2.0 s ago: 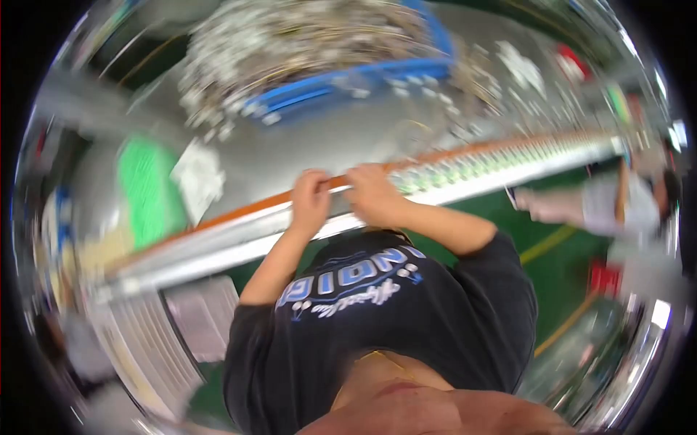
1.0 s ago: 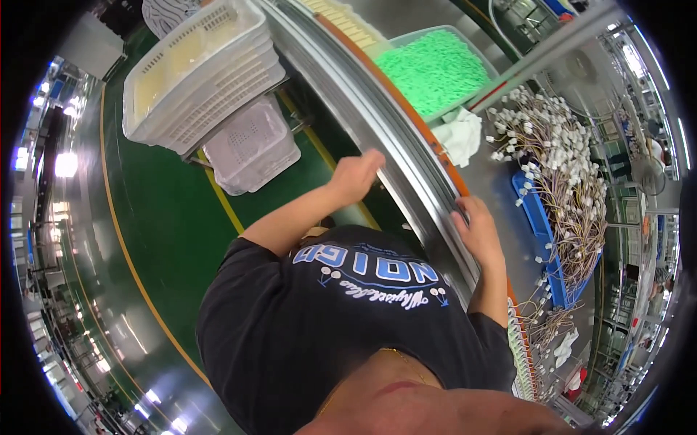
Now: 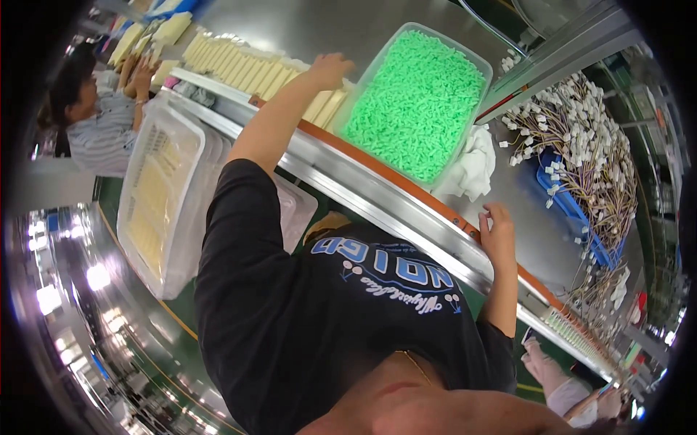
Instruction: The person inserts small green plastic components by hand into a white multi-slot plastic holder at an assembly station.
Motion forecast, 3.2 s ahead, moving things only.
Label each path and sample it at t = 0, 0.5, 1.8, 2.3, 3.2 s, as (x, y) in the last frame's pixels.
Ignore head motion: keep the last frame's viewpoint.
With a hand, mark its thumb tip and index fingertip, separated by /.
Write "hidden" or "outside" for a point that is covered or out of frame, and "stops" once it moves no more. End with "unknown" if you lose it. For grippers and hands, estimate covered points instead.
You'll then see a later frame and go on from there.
cream-white plastic holder: (335, 104) (304, 107) (348, 131) (320, 122) (350, 156)
left hand: (341, 84)/(352, 66) (299, 83)/(304, 67) (348, 103)/(359, 112) (316, 95)/(330, 101) (362, 157)/(374, 141)
right hand: (483, 215)/(486, 207) (460, 160)/(459, 154) (385, 120)/(384, 117) (384, 111)/(375, 107) (381, 128)/(369, 123)

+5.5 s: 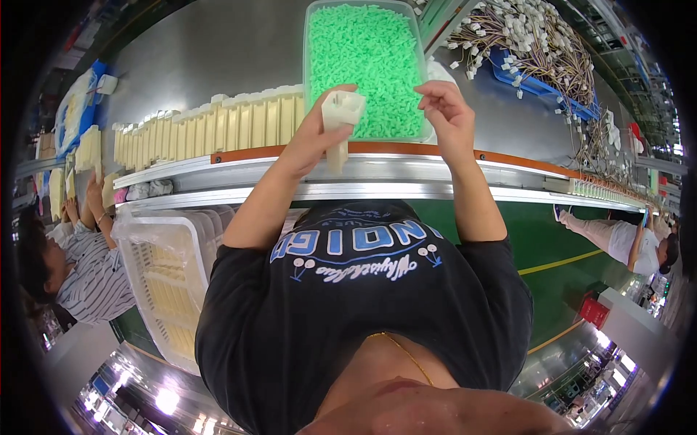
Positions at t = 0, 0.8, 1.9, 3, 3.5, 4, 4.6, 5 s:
cream-white plastic holder: (340, 126) (393, 161) (400, 157) stops
cream-white plastic holder: (298, 111) (298, 111) (294, 83) (336, 108) (338, 118) (347, 161) (348, 144) (319, 121)
small green plastic component: hidden hidden hidden hidden (371, 82) (371, 132) (365, 113) (365, 141)
left hand: (353, 126)/(352, 102) (392, 172)/(404, 143) (289, 65)/(291, 54) (337, 80)/(352, 93) (343, 93)/(357, 99) (360, 162)/(376, 160) (365, 144)/(382, 134) (334, 118)/(332, 95)
right hand: (429, 108)/(421, 87) (425, 96)/(416, 87) (374, 107)/(371, 97) (368, 101)/(375, 103) (375, 83)/(373, 85) (385, 133)/(383, 131) (396, 120)/(370, 104) (407, 100)/(394, 69)

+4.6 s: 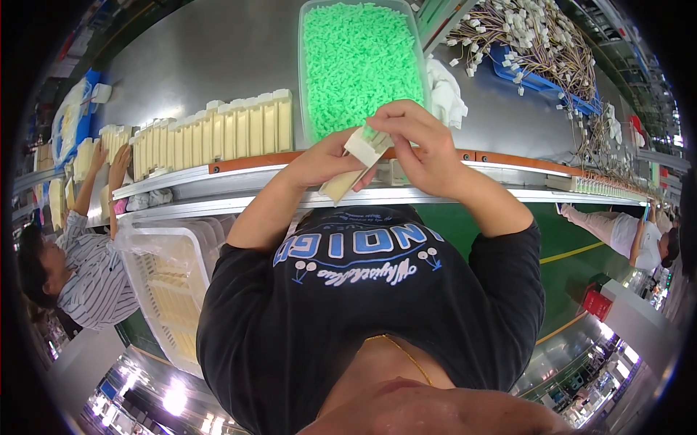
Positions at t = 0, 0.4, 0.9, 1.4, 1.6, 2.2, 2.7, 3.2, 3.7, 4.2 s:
cream-white plastic holder: (354, 163) (322, 140) (367, 174) (379, 174) stops
cream-white plastic holder: (283, 120) (283, 120) (283, 120) (283, 120) (283, 120) (258, 80) (307, 116) (328, 127) (339, 130) (357, 146)
small green plastic component: (369, 132) (369, 158) (368, 181) (383, 181) stops
small green plastic component: hidden hidden hidden hidden hidden hidden hidden hidden (383, 101) (371, 118)
left hand: (369, 162)/(384, 151) (336, 136)/(332, 112) (364, 182)/(351, 161) (377, 191)/(362, 183) (336, 135)/(336, 123) (245, 68)/(243, 58) (310, 81)/(318, 72) (329, 93)/(346, 110) (343, 103)/(349, 107) (363, 146)/(366, 123)
right hand: (398, 137)/(373, 123) (407, 115)/(393, 86) (403, 127)/(399, 112) (391, 131)/(385, 118) (405, 121)/(399, 111) (389, 99)/(380, 95) (375, 106)/(367, 104) (388, 116)/(383, 116) (383, 104)/(385, 102) (375, 109)/(381, 108)

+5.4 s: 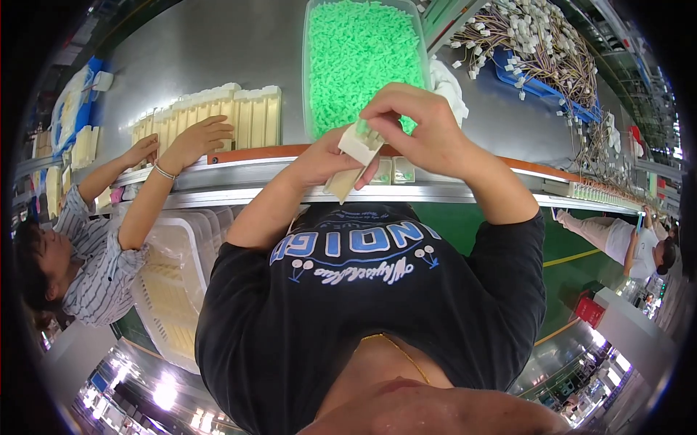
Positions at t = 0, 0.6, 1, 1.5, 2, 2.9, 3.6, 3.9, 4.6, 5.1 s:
cream-white plastic holder: (353, 159) (301, 140) (331, 157) (353, 169) stops
cream-white plastic holder: (272, 115) (272, 115) (272, 115) (272, 115) (276, 103) (315, 110) (344, 164) (345, 175) (347, 153) (259, 153)
small green plastic component: (363, 127) (296, 130) (333, 165) (359, 174) stops
small green plastic component: hidden hidden hidden hidden hidden hidden (359, 133) (365, 148) (360, 124) (250, 159)
left hand: (367, 163)/(381, 149) (320, 142)/(303, 119) (337, 161)/(315, 143) (324, 147)/(319, 138) (262, 83)/(265, 73) (315, 81)/(333, 92) (354, 163)/(368, 156) (353, 173)/(366, 180) (363, 156)/(378, 131) (286, 152)/(267, 133)
right hand: (380, 128)/(368, 122) (412, 114)/(398, 100) (399, 128)/(389, 117) (403, 126)/(396, 116) (397, 110)/(388, 101) (375, 106)/(368, 101) (377, 130)/(378, 128) (387, 148)/(383, 147) (388, 134)/(364, 118) (406, 108)/(394, 87)

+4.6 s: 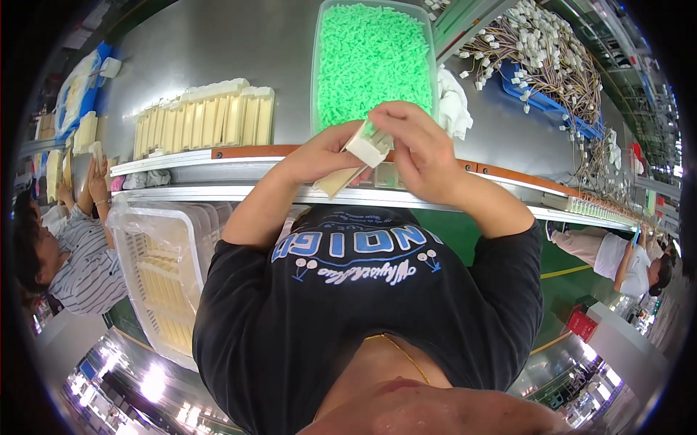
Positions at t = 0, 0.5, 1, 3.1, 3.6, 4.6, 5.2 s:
cream-white plastic holder: (355, 156) (266, 149) (340, 179) (346, 171) stops
cream-white plastic holder: (265, 116) (265, 116) (265, 116) (333, 136) (338, 140) (361, 175) (354, 172)
small green plastic component: (369, 127) (255, 155) (342, 188) (349, 177) stops
small green plastic component: hidden hidden hidden (388, 98) (377, 93) (372, 151) (363, 143)
left hand: (370, 160)/(385, 136) (292, 151)/(274, 130) (336, 184)/(317, 159) (340, 102)/(352, 122) (343, 115)/(353, 123) (370, 184)/(388, 156) (367, 181)/(384, 161)
right hand: (396, 139)/(374, 122) (414, 115)/(404, 94) (404, 133)/(397, 119) (392, 99)/(388, 101) (385, 93)/(376, 88) (386, 148)/(385, 143) (377, 149)/(374, 144)

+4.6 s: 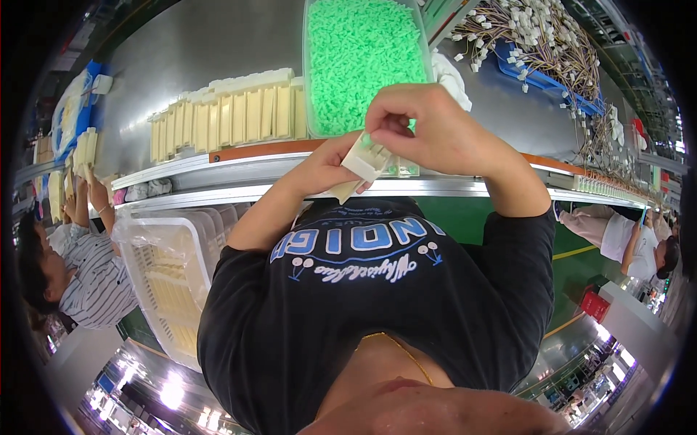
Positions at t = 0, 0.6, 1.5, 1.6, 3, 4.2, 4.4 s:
cream-white plastic holder: (359, 166) (352, 164) (295, 157) (307, 161) (325, 166) stops
cream-white plastic holder: (283, 103) (283, 103) (283, 103) (283, 103) (205, 68) (233, 136) (251, 131)
small green plastic component: (367, 140) (358, 133) (301, 164) (311, 169) (331, 173) stops
left hand: (370, 175)/(387, 145) (366, 172)/(383, 150) (297, 162)/(271, 147) (307, 165)/(282, 147) (190, 45)/(190, 36) (218, 115)/(237, 115) (232, 110)/(252, 107)
right hand: (382, 137)/(381, 132) (373, 138)/(369, 133) (413, 110)/(404, 96) (412, 114)/(404, 101) (393, 104)/(387, 99) (364, 111)/(362, 102) (372, 104)/(368, 100)

